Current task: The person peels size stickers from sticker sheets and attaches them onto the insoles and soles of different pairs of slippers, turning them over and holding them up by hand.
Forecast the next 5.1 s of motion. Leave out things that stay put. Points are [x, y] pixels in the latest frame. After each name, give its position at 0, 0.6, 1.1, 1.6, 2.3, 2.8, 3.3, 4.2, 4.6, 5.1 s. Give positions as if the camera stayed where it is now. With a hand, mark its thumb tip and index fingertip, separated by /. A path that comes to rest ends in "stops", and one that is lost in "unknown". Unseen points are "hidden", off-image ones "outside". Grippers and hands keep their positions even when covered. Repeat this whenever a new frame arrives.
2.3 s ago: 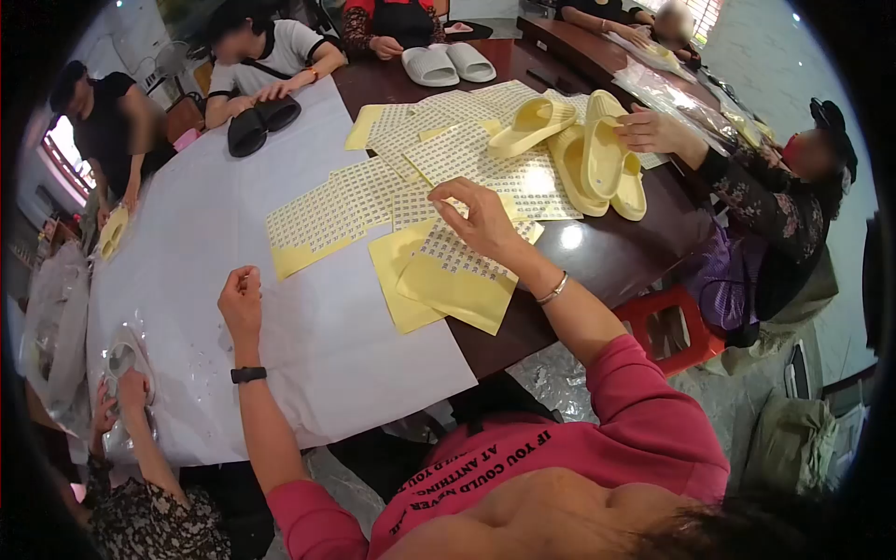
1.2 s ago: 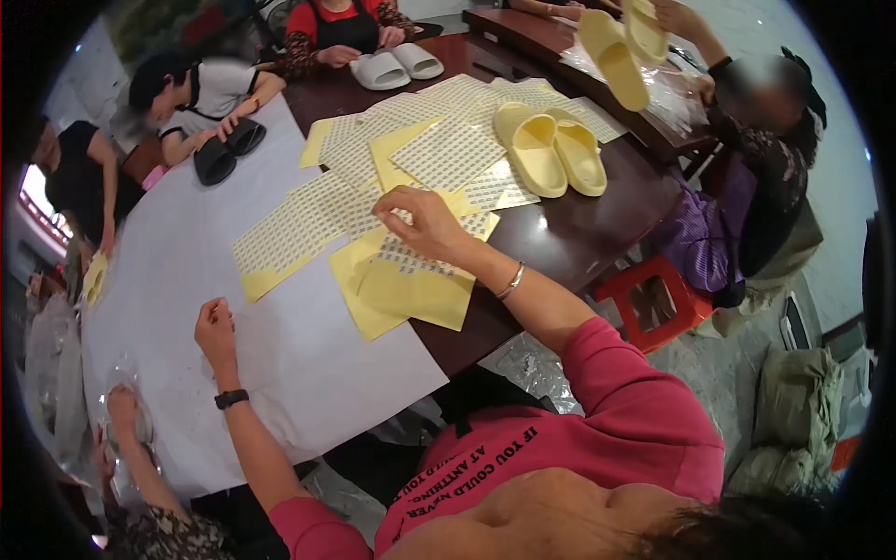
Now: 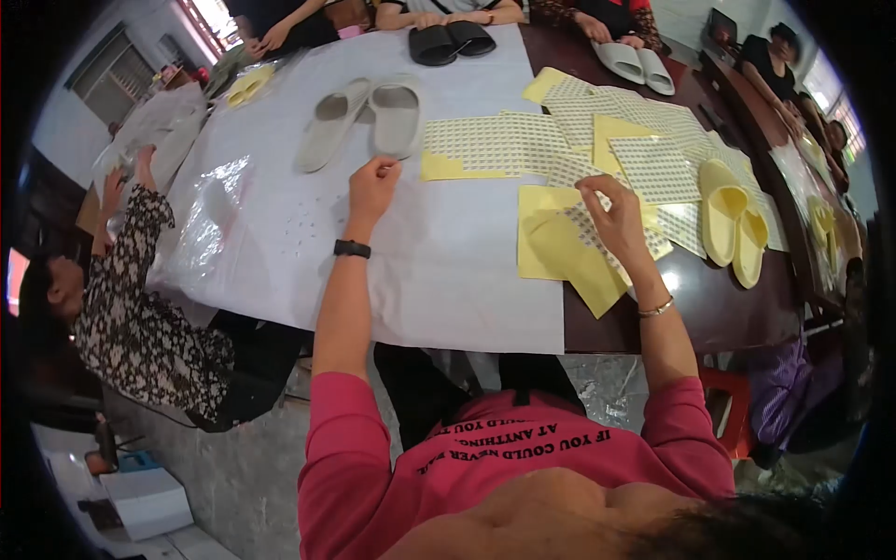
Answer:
pair of gray slippers: [367, 119] [371, 116] [383, 83] [488, 142] [445, 163] [460, 216] [438, 222] stops
small round size sticker: hidden hidden hidden hidden hidden hidden [320, 187] [318, 185] [315, 179] [420, 226]
left hand: [397, 166]/[393, 168] [371, 113]/[339, 118] [361, 75]/[365, 72] [451, 202]/[472, 163] [496, 194]/[488, 147] [460, 194]/[446, 187] [411, 138]/[411, 139] [433, 139]/[432, 132] [430, 139]/[428, 131] [404, 140]/[407, 138]
right hand: [586, 190]/[583, 186] [580, 205]/[576, 198] [582, 209]/[582, 202] [596, 211]/[579, 190] [587, 206]/[573, 192] [605, 178]/[597, 178] [548, 135]/[545, 140] [321, 182]/[335, 182] [316, 177]/[329, 177] [430, 220]/[440, 217]

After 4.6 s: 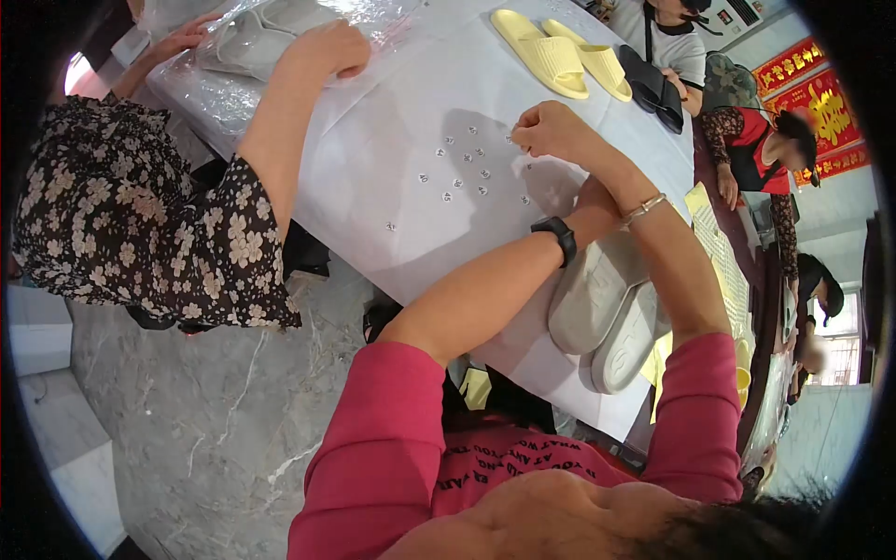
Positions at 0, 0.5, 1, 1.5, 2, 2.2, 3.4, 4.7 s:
pair of gray slippers: [606, 311] [606, 311] [606, 311] [606, 311] [606, 311] [606, 311] [755, 335] [746, 334]
small round size sticker: [510, 139] [641, 335] [607, 373] [606, 382] [606, 382] [606, 382] hidden hidden
left hand: [637, 203]/[632, 186] [618, 182]/[611, 174] [605, 175]/[599, 169] [605, 178]/[600, 171] [600, 166]/[594, 160] [590, 152]/[584, 151] [569, 151]/[565, 152] [586, 171]/[585, 168]
right hand: [513, 137]/[521, 147] [648, 334]/[651, 332] [617, 373]/[617, 372] [622, 374]/[627, 367] [612, 404]/[632, 369] [623, 358]/[645, 322] [767, 356]/[774, 352] [697, 345]/[694, 338]

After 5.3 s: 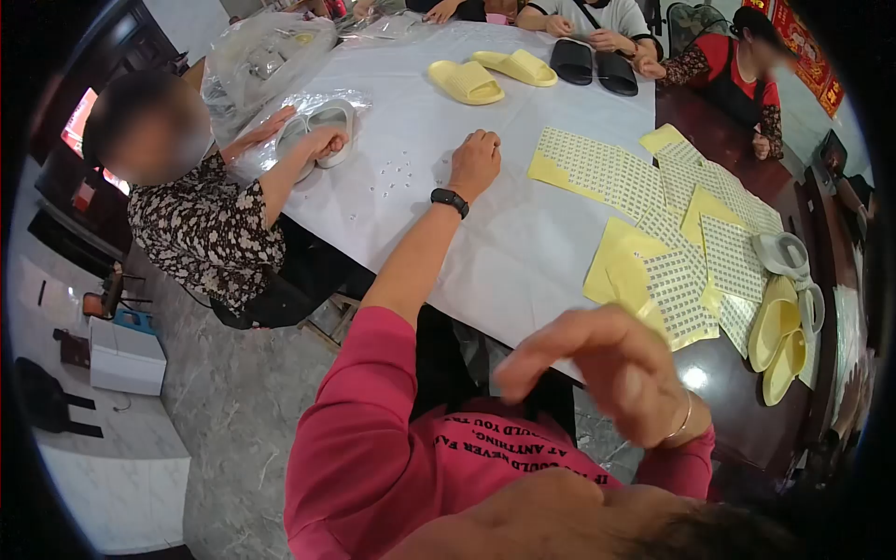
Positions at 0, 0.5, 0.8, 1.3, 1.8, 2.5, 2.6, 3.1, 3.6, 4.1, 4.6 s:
pair of gray slippers: [316, 134] [316, 134] [316, 134] [316, 134] [316, 134] [316, 134] [316, 134] [437, 91] [404, 104] [490, 166] [522, 247]
left hand: [495, 149]/[496, 144] [493, 148]/[493, 145] [493, 149]/[492, 147] [495, 151]/[492, 149] [492, 151]/[489, 149] [490, 160]/[487, 157] [488, 162]/[487, 159] [440, 100]/[397, 91] [395, 79]/[381, 64] [466, 141]/[461, 102] [527, 243]/[529, 193]
right hand: [623, 384]/[524, 332] [618, 464]/[537, 507] [628, 464]/[657, 479] [692, 485]/[705, 549] unknown

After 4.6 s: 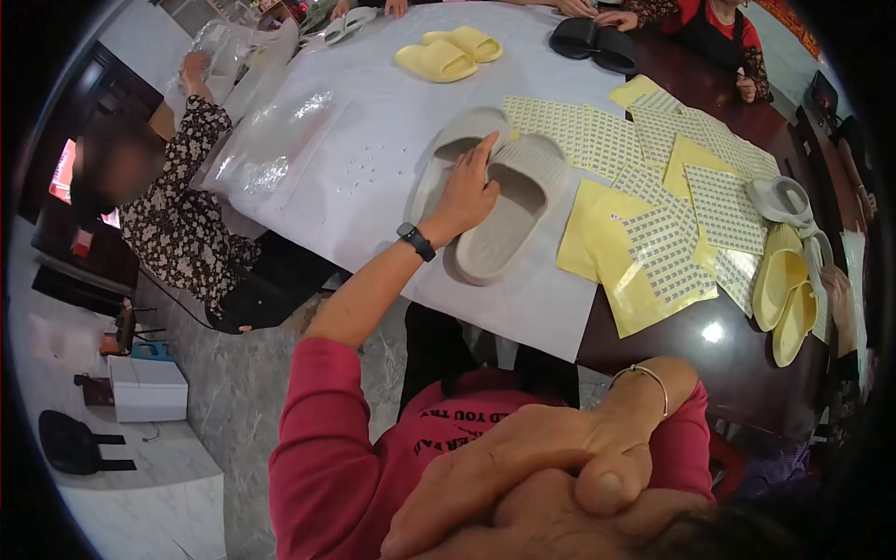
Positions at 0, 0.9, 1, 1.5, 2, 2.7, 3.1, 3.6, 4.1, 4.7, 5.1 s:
pair of gray slippers: [490, 193] [468, 174] [468, 174] [468, 174] [468, 174] [468, 174] [468, 174] [500, 173] [503, 185] [496, 172] [471, 118]
left hand: [495, 188]/[491, 135] [445, 101]/[449, 98] [446, 100]/[448, 98] [427, 99]/[420, 87] [425, 100]/[417, 83] [428, 93]/[421, 79] [414, 77]/[411, 68] [466, 96]/[459, 87] [472, 119]/[476, 109] [496, 148]/[476, 138] [473, 105]/[492, 104]
right hand: [636, 459]/[395, 512] [416, 78]/[418, 78] [426, 77]/[426, 78] [392, 111]/[394, 111] [371, 120]/[381, 123] [373, 124]/[382, 126] [378, 104]/[387, 108] [463, 75]/[472, 70] [541, 161]/[534, 114] [654, 152]/[657, 134] [652, 175]/[651, 159]

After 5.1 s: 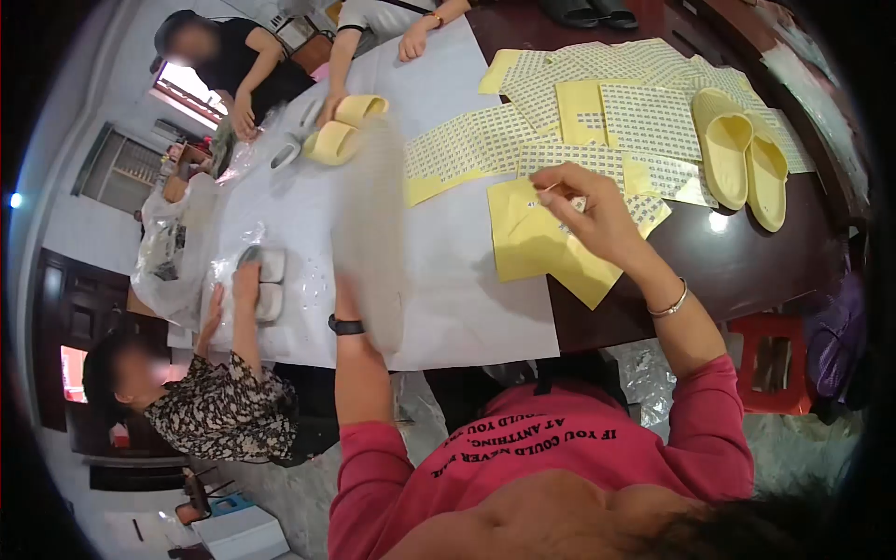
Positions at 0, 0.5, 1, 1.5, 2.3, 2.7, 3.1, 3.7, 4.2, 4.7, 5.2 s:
pair of gray slippers: [372, 231] [444, 223] [448, 225] [407, 243] [422, 251] stops
small round size sticker: hidden hidden hidden hidden hidden hidden [321, 254] [309, 226] [439, 277] [446, 320] [468, 312]
left hand: [366, 224]/[379, 206] [445, 240]/[460, 208] [419, 276]/[444, 230] [378, 299]/[401, 252] [384, 221]/[382, 222] [387, 259]/[378, 254] [375, 260]/[371, 255] [356, 248]/[350, 247] [357, 233]/[367, 234] [436, 311]/[450, 313] [464, 325]/[469, 318]
right hand: [545, 200]/[537, 180] [535, 228]/[515, 186] [542, 244]/[523, 190] [522, 249]/[502, 212] [475, 155]/[477, 155] [328, 225]/[330, 223] [327, 245]/[321, 247] [321, 221]/[309, 223] [460, 266]/[435, 267] [470, 308]/[445, 307] [498, 294]/[482, 287]

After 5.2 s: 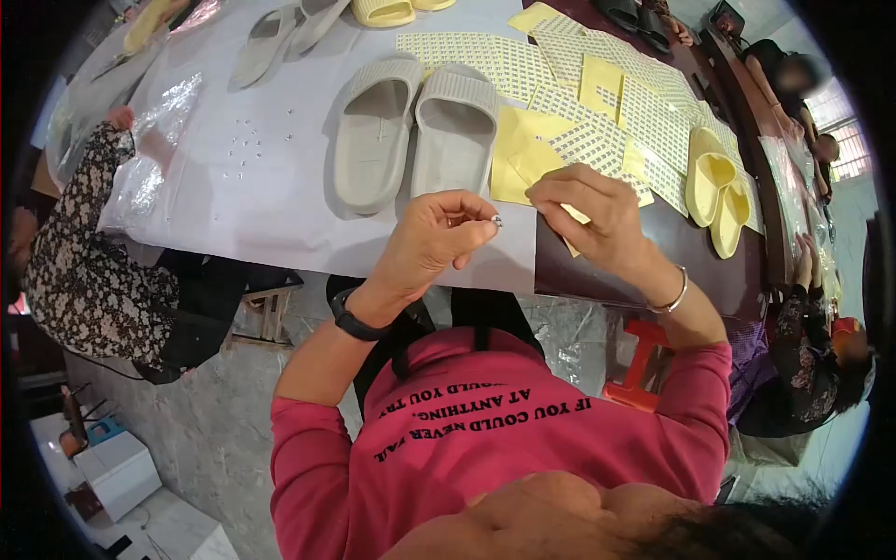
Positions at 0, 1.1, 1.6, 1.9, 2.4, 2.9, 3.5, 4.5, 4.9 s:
pair of gray slippers: [416, 137] [416, 137] [416, 137] [416, 137] [416, 137] [421, 134] [672, 94] [694, 126] [694, 126]
pair of gray slippers: [287, 35] [287, 35] [287, 35] [287, 35] [287, 35] [287, 35] [287, 35] [311, 17] [313, 21]
small round size sticker: [497, 220] [449, 205] [440, 208] [440, 209] hidden hidden hidden hidden hidden
left hand: [493, 232]/[496, 227] [336, 224]/[331, 211] [340, 224]/[337, 211] [341, 224]/[339, 212] [344, 217]/[343, 205] [349, 211]/[348, 200] [357, 222]/[356, 211] [305, 21]/[275, 25] [310, 5]/[299, 9]
right hand: [544, 209]/[535, 196] [461, 200]/[462, 194] [449, 206]/[452, 198] [449, 197]/[464, 186] [444, 192]/[465, 179] [404, 146]/[416, 125] [685, 89]/[689, 88] [630, 134]/[630, 129] [629, 141]/[628, 137]

